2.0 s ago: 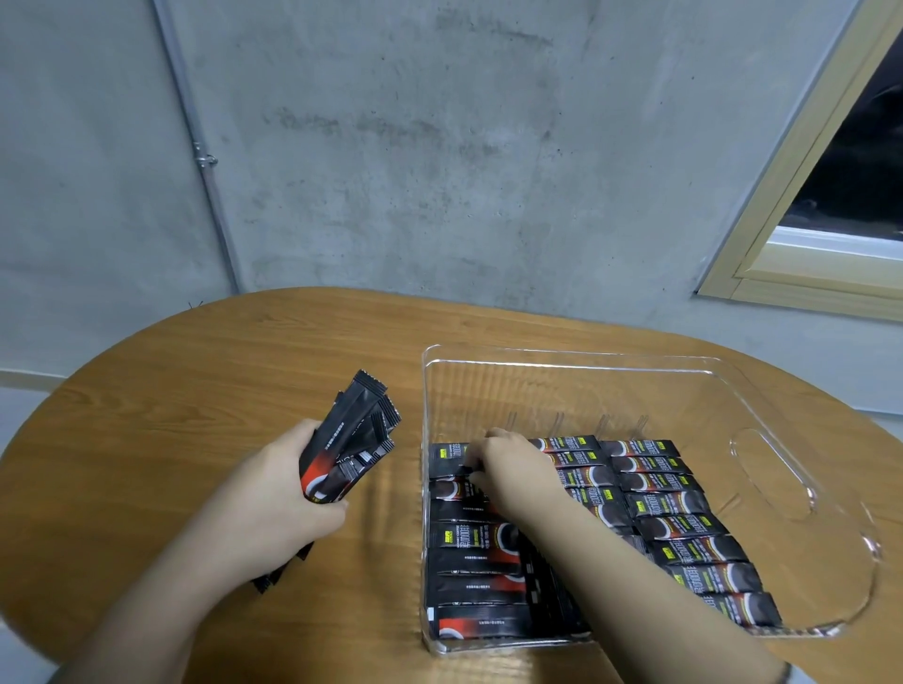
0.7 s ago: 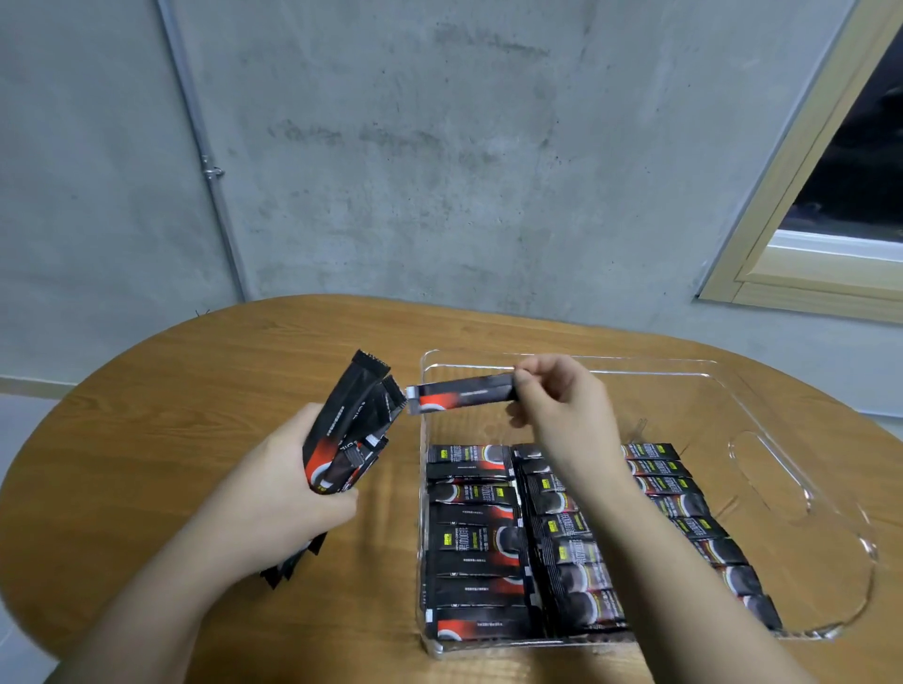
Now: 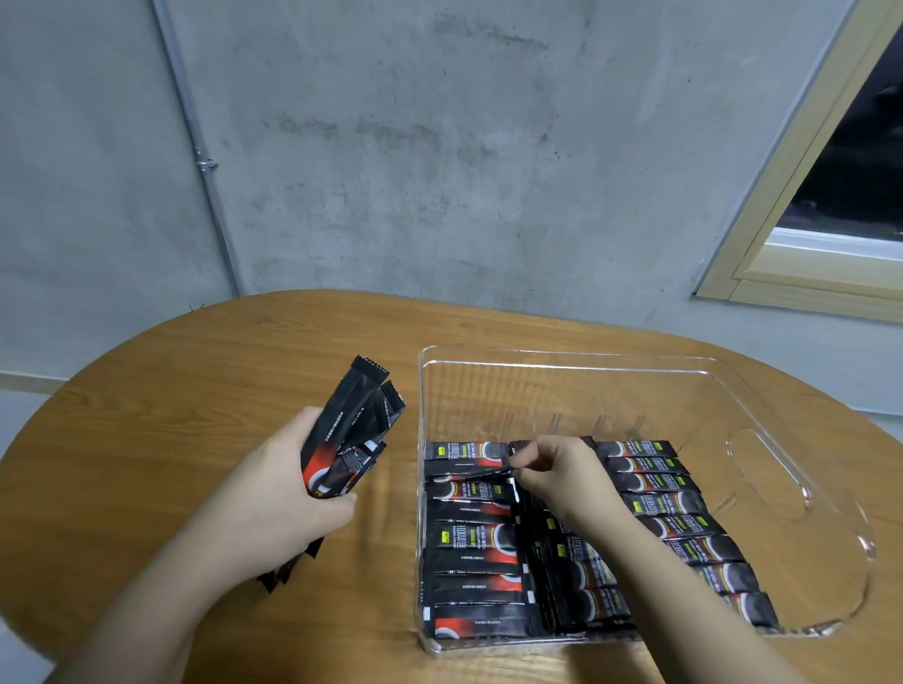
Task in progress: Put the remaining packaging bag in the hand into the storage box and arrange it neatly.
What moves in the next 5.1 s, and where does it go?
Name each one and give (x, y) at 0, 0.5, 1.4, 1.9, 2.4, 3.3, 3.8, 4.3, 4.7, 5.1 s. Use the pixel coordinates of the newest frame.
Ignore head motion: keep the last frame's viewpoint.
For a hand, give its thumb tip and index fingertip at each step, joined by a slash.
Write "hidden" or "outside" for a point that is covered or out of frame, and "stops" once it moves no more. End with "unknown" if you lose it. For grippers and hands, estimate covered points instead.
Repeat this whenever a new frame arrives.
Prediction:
bunch of black coffee stick packets: (334, 456) (340, 452) (348, 463) (348, 466) (343, 465) (351, 451) (374, 455) (338, 456) stops
black and red coffee stick packet: (473, 475) (473, 478) (497, 483) (469, 507) (465, 511) stops
black coffee stick packet with yellow label: hidden hidden hidden hidden hidden hidden (401, 481) (489, 447) (479, 523) (473, 532)
left hand: (358, 496)/(361, 435) (367, 493)/(366, 437) (368, 500)/(371, 441) (371, 511)/(375, 451) (367, 512)/(370, 438) (384, 496)/(380, 431) (404, 505)/(402, 426) (371, 497)/(368, 431) stops
right hand: (519, 469)/(515, 474) (481, 460)/(480, 462) (531, 468)/(521, 454) (508, 488)/(532, 496) (481, 506)/(482, 497) (437, 446)/(430, 443) (405, 440)/(418, 466) (529, 450)/(535, 465) (526, 511)/(529, 515) (521, 510)/(512, 513)

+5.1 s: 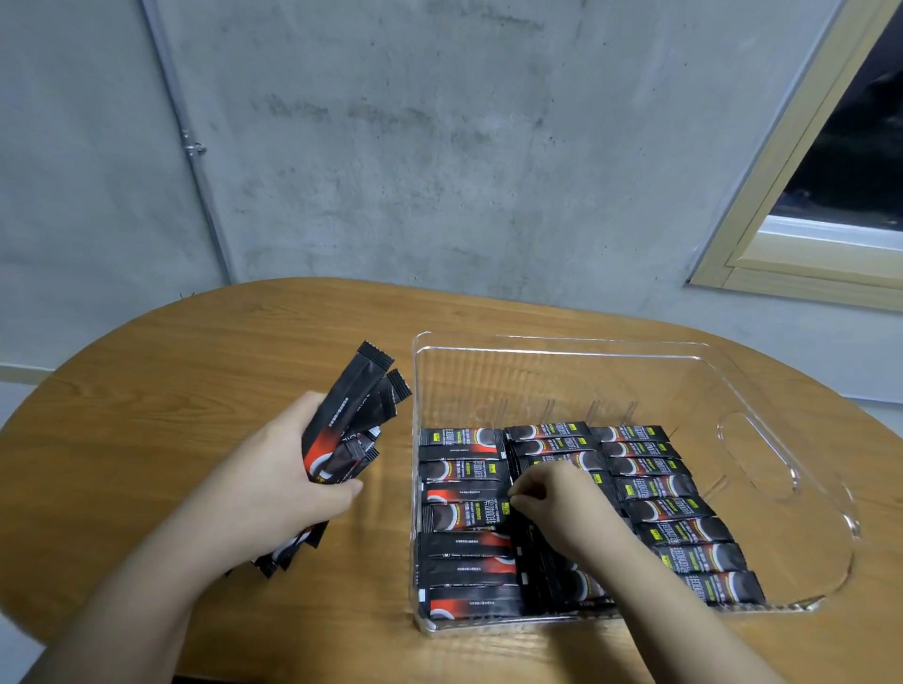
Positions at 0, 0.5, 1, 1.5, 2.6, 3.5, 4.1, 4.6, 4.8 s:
bunch of black coffee stick packets: (336, 444) (338, 447) (354, 461) (346, 460) (343, 461) (346, 465) (346, 470) (367, 475) (354, 478)
black and red coffee stick packet: hidden hidden (416, 420) (478, 525) (458, 545) stops
black and red coffee stick packet: hidden hidden hidden hidden hidden (510, 531) (470, 572) stops
black and red coffee stick packet: hidden hidden hidden hidden hidden hidden hidden (387, 456) (499, 427)
left hand: (367, 483)/(362, 416) (370, 487)/(365, 417) (380, 502)/(384, 438) (375, 499)/(375, 436) (372, 498)/(371, 428) (363, 503)/(366, 442) (367, 506)/(367, 450) (373, 513)/(377, 454) (366, 520)/(365, 461)
right hand: (514, 494)/(506, 497) (493, 468)/(503, 468) (430, 391)/(431, 410) (522, 509)/(527, 511) (444, 490)/(445, 478) (556, 504)/(552, 508) (487, 531)/(503, 522) (419, 407)/(432, 417) (542, 410)/(550, 403)

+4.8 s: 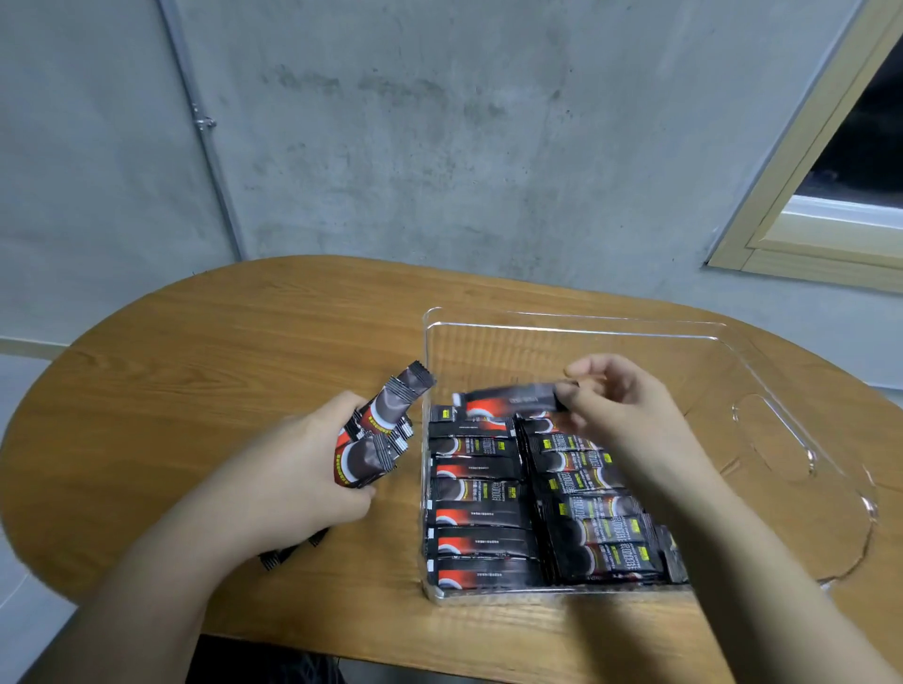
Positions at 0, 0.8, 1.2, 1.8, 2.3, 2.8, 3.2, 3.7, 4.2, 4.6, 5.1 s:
black and red coffee stick packet: (511, 401) (482, 573) (482, 573) (482, 573) hidden hidden hidden hidden hidden hidden hidden
black coffee stick packet with yellow label: hidden hidden (405, 399) (503, 551) (488, 565) stops
black coffee stick packet with yellow label: hidden hidden hidden hidden hidden (475, 414) (493, 518) (480, 536) stops
black and red coffee stick packet: hidden hidden hidden hidden hidden hidden hidden hidden hidden (392, 434) (485, 492)
left hand: (376, 490)/(376, 432) (383, 477)/(384, 420) (387, 492)/(398, 427) (380, 484)/(384, 429) (387, 485)/(394, 427) (375, 488)/(386, 425) (381, 485)/(390, 430) (380, 484)/(389, 431) (387, 485)/(400, 423) (386, 478)/(393, 418) (376, 476)/(380, 415)
right hand: (555, 385)/(562, 378) (491, 507)/(510, 519) (422, 375)/(425, 388) (544, 528)/(546, 533) (465, 439)/(471, 441) (521, 396)/(520, 407) (543, 502)/(547, 510) (481, 525)/(474, 500) (419, 430)/(422, 437) (400, 436)/(416, 420) (535, 474)/(521, 485)

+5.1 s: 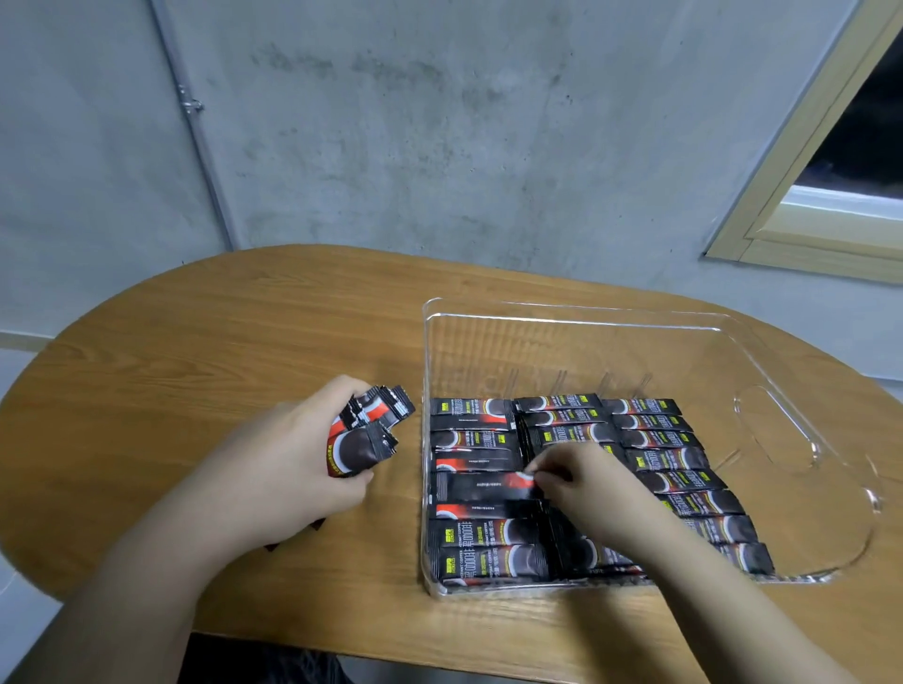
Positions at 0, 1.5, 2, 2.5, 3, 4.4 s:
bunch of black coffee stick packets: (358, 437) (379, 432) (356, 432) stops
black and red coffee stick packet: (487, 487) (480, 503) stops
black and red coffee stick packet: hidden (434, 406) (481, 471) (470, 483) stops
left hand: (376, 472)/(380, 410) (399, 467)/(401, 406) (374, 464)/(376, 416) (381, 471)/(381, 415) (393, 471)/(393, 410) (373, 470)/(387, 417)
right hand: (537, 468)/(522, 479) (467, 389)/(468, 403) (523, 463)/(531, 462) (477, 471)/(472, 449) (449, 393)/(440, 397) (549, 411)/(541, 423)

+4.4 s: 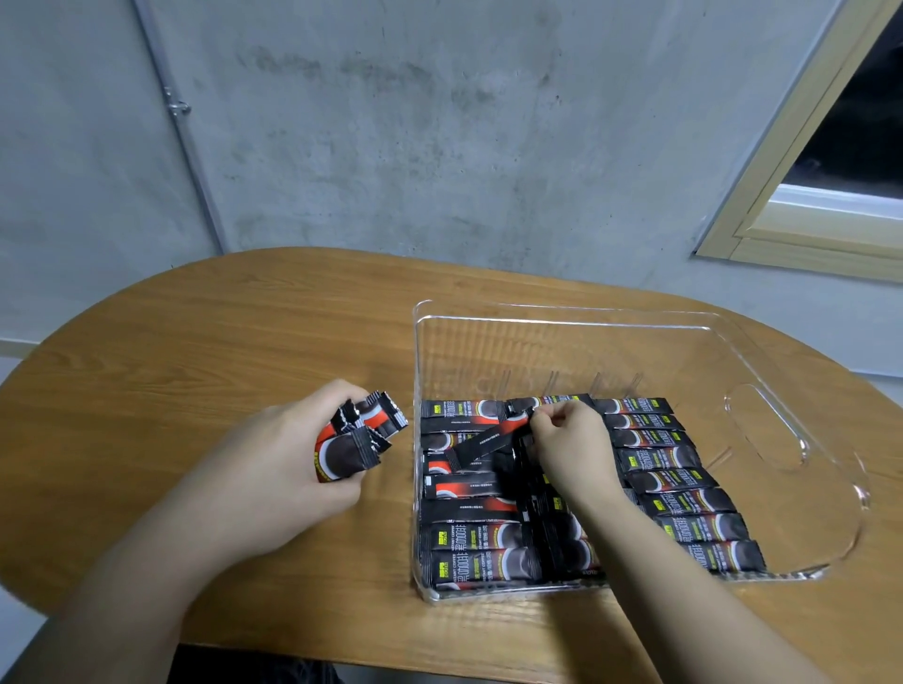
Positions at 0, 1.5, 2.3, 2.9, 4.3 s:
bunch of black coffee stick packets: (350, 441) (380, 444) (350, 432) (346, 436) (322, 320)
black and red coffee stick packet: (490, 441) (464, 458) stops
black and red coffee stick packet: hidden (403, 420) (502, 406) (499, 441) (456, 431)
black coffee stick packet with yellow label: hidden hidden (371, 460) (354, 443) (354, 443)
left hand: (363, 475)/(377, 422) (384, 468)/(393, 403) (357, 453)/(366, 417) (355, 455)/(351, 431) (361, 319)/(337, 276)
right hand: (541, 412)/(533, 424) (412, 410)/(413, 416) (545, 398)/(547, 408) (545, 430)/(539, 429) (402, 372)/(401, 352)

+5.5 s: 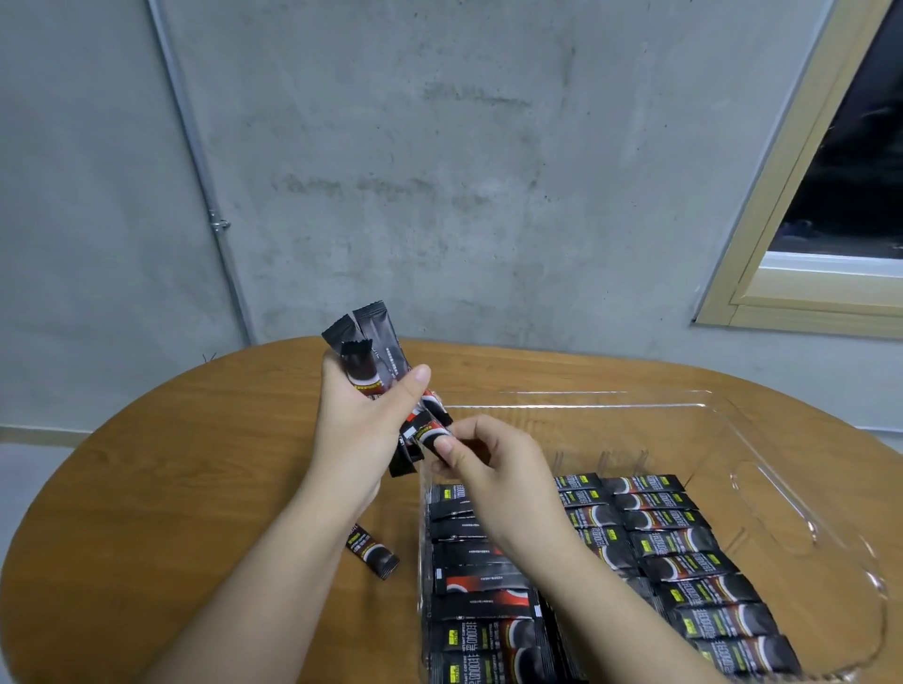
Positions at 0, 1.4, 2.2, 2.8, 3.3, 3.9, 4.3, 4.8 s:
bunch of black coffee stick packets: (378, 374) (331, 513) (330, 514) (330, 516) (329, 514) (330, 515) (357, 498) (386, 516)
black and red coffee stick packet: (420, 423) (470, 487) (470, 503) (467, 508) (469, 509) (465, 510) (444, 533) (444, 533)
left hand: (429, 369)/(385, 348) (355, 528)/(344, 506) (354, 528)/(342, 504) (354, 528)/(341, 507) (353, 525)/(340, 506) (354, 523)/(343, 504) (392, 512)/(387, 495) (425, 539)/(409, 500)
right hand: (433, 436)/(428, 449) (500, 478)/(512, 475) (486, 504)/(481, 491) (480, 508)/(485, 512) (488, 499)/(485, 500) (482, 514)/(482, 512) (438, 492)/(432, 469) (401, 498)/(414, 501)

